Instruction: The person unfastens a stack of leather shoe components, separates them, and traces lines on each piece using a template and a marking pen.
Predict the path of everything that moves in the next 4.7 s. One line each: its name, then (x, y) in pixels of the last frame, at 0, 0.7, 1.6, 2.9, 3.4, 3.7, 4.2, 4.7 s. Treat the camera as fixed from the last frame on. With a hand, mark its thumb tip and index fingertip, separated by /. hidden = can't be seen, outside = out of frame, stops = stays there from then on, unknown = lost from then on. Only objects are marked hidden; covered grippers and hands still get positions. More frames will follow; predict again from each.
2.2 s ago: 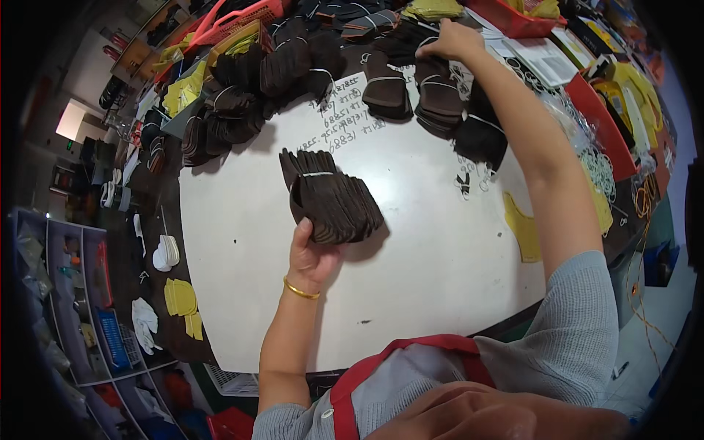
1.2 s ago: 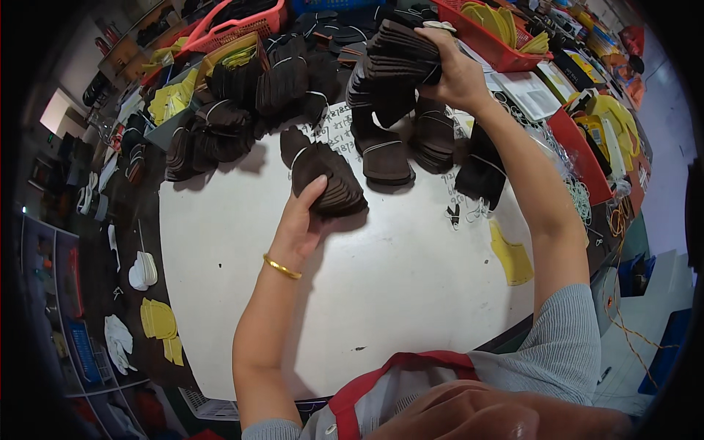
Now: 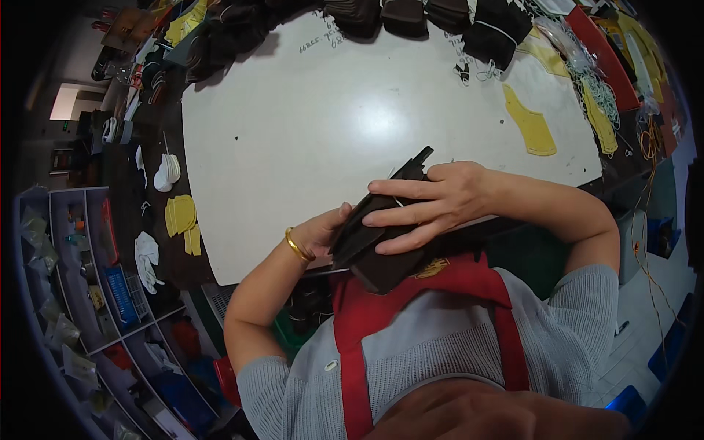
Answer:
large stack of brown leather shoe pieces: (385, 225) (391, 142) (402, 151) (384, 166) (365, 172) (369, 170) stops
white elastic tie: (398, 201) (398, 127) hidden hidden hidden hidden hidden hidden
thin silver marking pen: hidden (408, 190) hidden (414, 185) (424, 165) (428, 173) (433, 154) (426, 162)
left hand: (341, 194)/(388, 206) (387, 186)/(362, 115) (392, 181)/(369, 124) (361, 178)/(328, 138) (325, 140)/(309, 116) (359, 125)/(353, 107) (352, 163)/(356, 150) (337, 184)/(335, 173)
right hand: (412, 205)/(381, 247) (421, 183)/(420, 163) (481, 94)/(492, 79) (410, 203)/(413, 163) (429, 185)/(419, 153) (431, 185)/(420, 147) (428, 169)/(428, 130) (424, 175)/(420, 135)

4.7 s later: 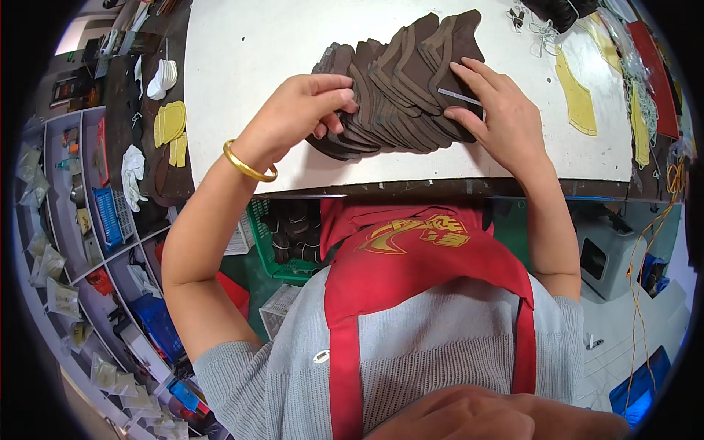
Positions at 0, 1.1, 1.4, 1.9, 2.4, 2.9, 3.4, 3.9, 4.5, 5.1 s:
large stack of brown leather shoe pieces: (396, 90) (395, 87) (397, 87) (394, 88) (393, 89) (392, 90) (392, 90) (373, 116) (357, 94) (370, 95)
partial stack of brown leather shoe pieces: hidden hidden hidden hidden hidden hidden hidden (439, 88) (456, 100) (473, 90)
thin silver marking pen: (459, 97) (450, 98) (450, 98) (448, 99) (449, 97) (449, 97) (449, 94) (465, 84) (451, 63) (467, 56)
left hand: (350, 96)/(349, 87) (366, 87)/(350, 74) (373, 88)/(358, 71) (365, 74)/(354, 55) (364, 56)/(353, 52) (384, 58)/(366, 55) (382, 57)/(370, 62) (425, 52)/(415, 73) (424, 56)/(436, 76) (366, 154)/(401, 121)
right hand: (452, 110)/(458, 66) (448, 111)/(453, 66) (447, 113)/(453, 67) (446, 112)/(452, 66) (446, 112)/(452, 67) (446, 111)/(452, 66) (446, 110)/(451, 65) (441, 100)/(455, 54) (454, 88)/(466, 55) (476, 90)/(482, 46)

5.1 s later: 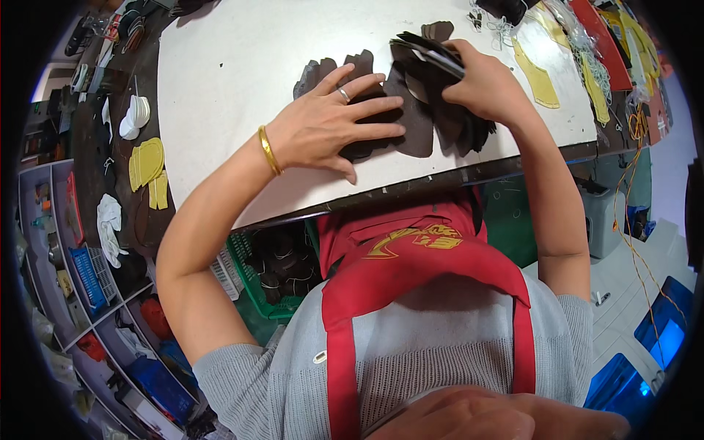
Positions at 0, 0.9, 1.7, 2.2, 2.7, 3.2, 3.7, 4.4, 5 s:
large stack of brown leather shoe pieces: (363, 104) (321, 88) (360, 101) (284, 29) (284, 29) (284, 29) (348, 40) (338, 93) (338, 93)
partial stack of brown leather shoe pieces: (449, 90) (486, 81) (497, 86) (444, 47) (346, 45) (348, 59) hidden hidden hidden
yellow slotted template: (537, 79) (537, 79) (537, 79) (537, 79) (537, 79) (537, 79) (537, 79) (520, 76) (373, 146)
thin silver marking pen: (440, 60) hidden hidden hidden hidden (411, 42) (432, 106) (561, 80) (426, 123)
single brown leather shoe piece: hidden hidden hidden hidden hidden hidden hidden (380, 133) (411, 175)
left hand: (362, 165)/(390, 127) (364, 47)/(360, 19) (354, 130)/(376, 88) (385, 61)/outside (364, 54)/(332, 31) (362, 79)/(334, 46) (348, 94)/(352, 15) (385, 158)/(391, 144) (388, 151)/(368, 128)
right hand: (453, 89)/(451, 49) (502, 92)/(489, 74) (508, 97)/(500, 79) (451, 49)/(433, 33) (360, 68)/(351, 39) (389, 57)/(380, 67) (427, 125)/(435, 142) (540, 76)/(535, 79) (417, 135)/(411, 121)

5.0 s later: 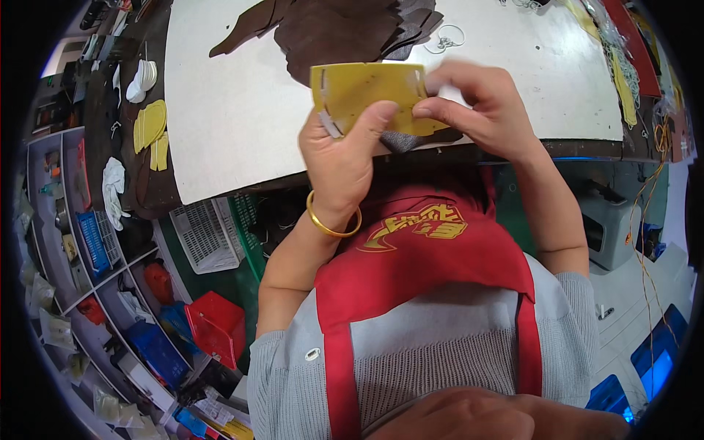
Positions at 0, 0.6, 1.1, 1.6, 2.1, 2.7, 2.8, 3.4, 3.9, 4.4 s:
yellow slotted template: (372, 99) (405, 114) (408, 112) (417, 114) (382, 110) (395, 116) (401, 116) (411, 113) (420, 93) (419, 102)
thin silver marking pen: (438, 84) (463, 98) (457, 99) (484, 108) (408, 105) (399, 85) (443, 60) (509, 121) (461, 96) (480, 96)
single brown leather shoe piece: (416, 139) (409, 144) (429, 141) hidden hidden hidden hidden hidden (466, 115) (503, 44)
left hand: (390, 108)/(370, 83) (398, 157)/(401, 142) (402, 150)/(411, 135) (401, 151)/(438, 130) (442, 171)/(436, 137) (447, 162)/(439, 136) (446, 161)/(439, 137) (435, 156)/(452, 132) (419, 125)/(425, 113) (396, 153)/(401, 142)
right hand: (426, 95)/(421, 82) (452, 113)/(447, 106) (451, 109)/(453, 102) (476, 122)/(480, 112) (386, 124)/(395, 119) (384, 74)/(386, 70) (408, 67)/(411, 68) (485, 114)/(496, 113) (459, 107)/(466, 102) (457, 99)/(460, 101)

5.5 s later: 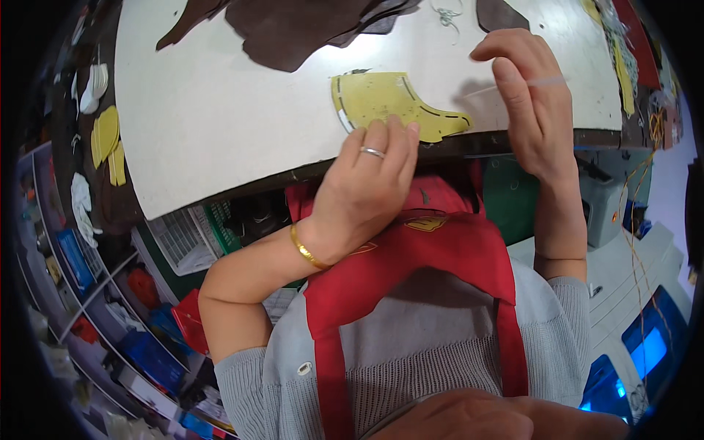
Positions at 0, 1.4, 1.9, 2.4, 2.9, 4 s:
yellow slotted template: (387, 106) (382, 101) (529, 21) (384, 93) (368, 93) (359, 96)
thin silver marking pen: (528, 84) hidden hidden (454, 81) (436, 66) (367, 27)
single brown leather shoe piece: hidden hidden (265, 54) (325, 95) hidden hidden
left hand: (389, 156)/(416, 128) (393, 145)/(418, 122) (297, 71)/(296, 43) (358, 144)/(363, 131) (359, 144)/(368, 115) (411, 145)/(407, 111)
right hand: (473, 74)/(475, 61) (442, 89)/(452, 83) (553, 49)/(549, 47) (428, 93)/(428, 92) (427, 81)/(429, 75) (339, 49)/(344, 40)

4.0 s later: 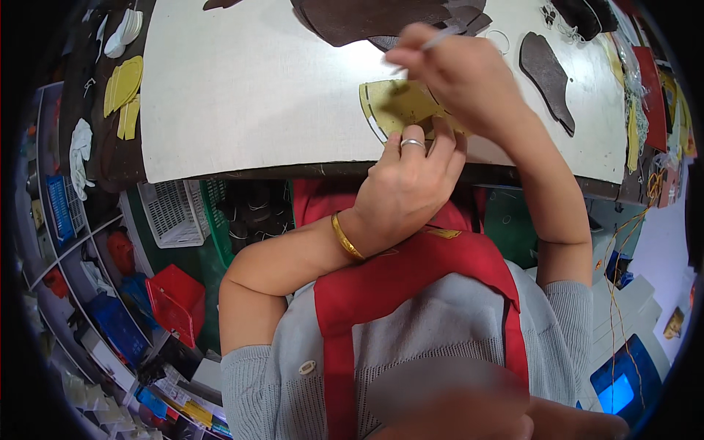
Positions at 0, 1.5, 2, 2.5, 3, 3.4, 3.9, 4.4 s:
yellow slotted template: (400, 108) (434, 96) (404, 113) (405, 114) (385, 118) (398, 113) (405, 113) (560, 61)
thin silver marking pen: (429, 46) (512, 109) (459, 120) (498, 120) (370, 83) (465, 86) (474, 92) hidden
single brown leather shoe piece: hidden (382, 112) (430, 149) hidden hidden hidden hidden (532, 86)
left hand: (438, 164)/(442, 132) (387, 154)/(399, 143) (383, 155)/(401, 133) (395, 158)/(429, 132) (430, 176)/(439, 140) (434, 166)/(438, 141) (424, 155)/(438, 135) (387, 108)/(394, 84)
right hand: (400, 59)/(403, 51) (487, 110)/(485, 103) (449, 118)/(456, 111) (490, 115)/(496, 107) (366, 90)/(366, 75) (430, 85)/(448, 85) (468, 105)/(473, 103) (580, 98)/(574, 90)

